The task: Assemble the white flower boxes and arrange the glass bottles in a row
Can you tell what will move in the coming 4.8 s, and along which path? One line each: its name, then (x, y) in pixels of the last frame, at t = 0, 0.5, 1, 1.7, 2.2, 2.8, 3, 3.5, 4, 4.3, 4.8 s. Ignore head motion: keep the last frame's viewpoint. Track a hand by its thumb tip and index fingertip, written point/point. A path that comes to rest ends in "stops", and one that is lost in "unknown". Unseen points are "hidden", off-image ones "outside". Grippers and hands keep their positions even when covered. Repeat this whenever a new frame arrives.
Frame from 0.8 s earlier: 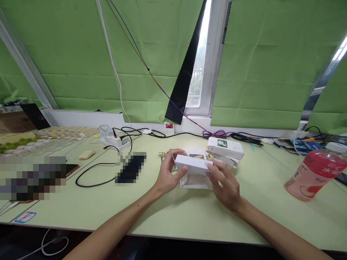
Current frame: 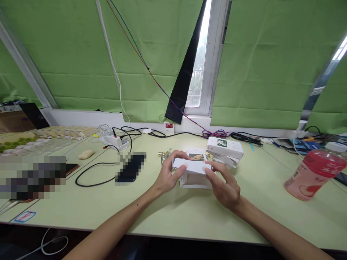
left hand: (187, 164)/(189, 159) (187, 165)/(188, 159) (187, 168)/(190, 160) (187, 166)/(189, 160) (185, 163)/(189, 159) (182, 160)/(187, 158) (179, 157)/(185, 156) (178, 157)/(184, 155) (181, 159)/(186, 157) (184, 164)/(187, 157) (189, 171)/(189, 158)
right hand: (212, 176)/(206, 171) (212, 178)/(205, 174) (212, 179)/(205, 176) (209, 177)/(209, 170) (213, 179)/(212, 165) (218, 177)/(214, 166) (214, 178)/(213, 169) (209, 176)/(209, 167) (214, 176)/(210, 170) (213, 177)/(209, 171) (213, 181)/(209, 176)

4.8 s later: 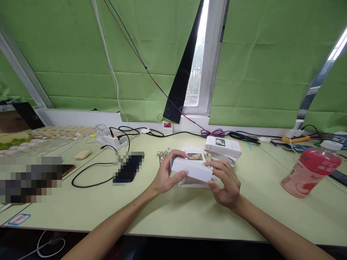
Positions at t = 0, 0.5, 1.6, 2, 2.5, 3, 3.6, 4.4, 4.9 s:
left hand: (187, 170)/(187, 158) (188, 176)/(188, 159) (191, 183)/(191, 160) (191, 182)/(191, 159) (190, 178)/(190, 159) (189, 175)/(189, 159) (188, 172)/(189, 159) (188, 171)/(189, 159) (186, 169)/(186, 159)
right hand: (211, 180)/(207, 175) (212, 176)/(211, 177) (215, 170)/(212, 174) (215, 170)/(212, 176) (213, 170)/(211, 175) (212, 172)/(209, 175) (210, 173)/(209, 177) (210, 173)/(210, 177) (207, 175)/(207, 178)

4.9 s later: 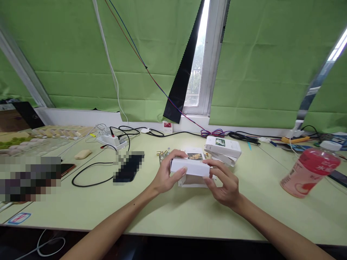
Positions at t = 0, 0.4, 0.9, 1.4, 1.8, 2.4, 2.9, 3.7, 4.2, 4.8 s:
left hand: (186, 168)/(186, 159) (185, 167)/(187, 159) (186, 171)/(188, 159) (187, 169)/(188, 160) (185, 163)/(187, 158) (183, 162)/(187, 158) (184, 163)/(186, 159) (186, 166)/(187, 159) (187, 172)/(188, 161) (192, 179)/(191, 162)
right hand: (207, 175)/(207, 178) (204, 174)/(205, 176) (204, 174)/(205, 176) (204, 174)/(206, 171) (204, 173)/(209, 164) (206, 172)/(210, 162) (206, 171)/(205, 160) (205, 173)/(204, 162) (202, 176)/(201, 165) (201, 176)/(198, 166)

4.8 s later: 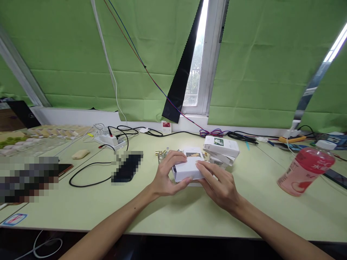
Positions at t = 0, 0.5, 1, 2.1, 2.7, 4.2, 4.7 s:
left hand: (191, 179)/(189, 162) (193, 183)/(185, 155) (187, 167)/(182, 150) (181, 164)/(188, 158) (182, 163)/(187, 157) (182, 163)/(186, 157) (183, 165)/(187, 158)
right hand: (199, 175)/(197, 166) (203, 173)/(200, 162) (208, 171)/(204, 160) (208, 170)/(200, 162) (210, 173)/(206, 157) (207, 180)/(206, 157) (208, 171)/(204, 160)

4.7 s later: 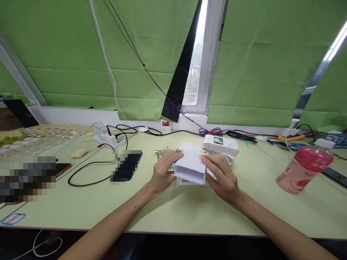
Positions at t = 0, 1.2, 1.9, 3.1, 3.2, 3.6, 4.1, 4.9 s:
plain white cardboard box insert: (191, 165) (202, 149) (199, 152) (200, 152) (200, 152) (200, 151) (208, 146) (206, 149)
left hand: (183, 164)/(186, 157) (188, 165)/(186, 147) (190, 166)/(188, 150) (191, 166)/(188, 152) (190, 166)/(188, 152) (191, 167)/(188, 148) (191, 171)/(190, 163) (187, 175)/(192, 162)
right hand: (207, 169)/(203, 159) (210, 153)/(203, 153) (207, 153)/(200, 156) (207, 154)/(200, 156) (207, 154)/(200, 156) (208, 152)/(201, 155) (215, 148)/(209, 151) (214, 148)/(211, 156)

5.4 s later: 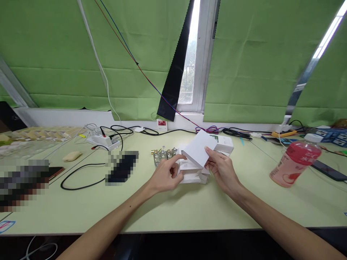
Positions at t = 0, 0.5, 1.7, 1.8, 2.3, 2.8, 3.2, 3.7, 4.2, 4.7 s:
white box with yellow flower picture: (189, 163) (187, 161) (176, 147) (173, 147) (166, 146) (167, 150) (167, 151) (169, 150) (166, 150) (166, 154)
left hand: (181, 174)/(188, 162) (179, 170)/(185, 161) (173, 161)/(175, 156) (172, 161)/(174, 156) (171, 160)/(172, 157) (177, 166)/(183, 165) (178, 167)/(185, 166) (181, 170)/(190, 167) (178, 166)/(184, 164) (181, 171)/(187, 171)
right hand: (207, 148)/(205, 156) (207, 148)/(205, 155) (199, 157)/(199, 156) (200, 156)/(199, 156) (200, 155)/(201, 158) (202, 152)/(203, 158) (203, 151)/(204, 159) (209, 149)/(208, 154) (203, 155)/(202, 159) (205, 152)/(206, 158)

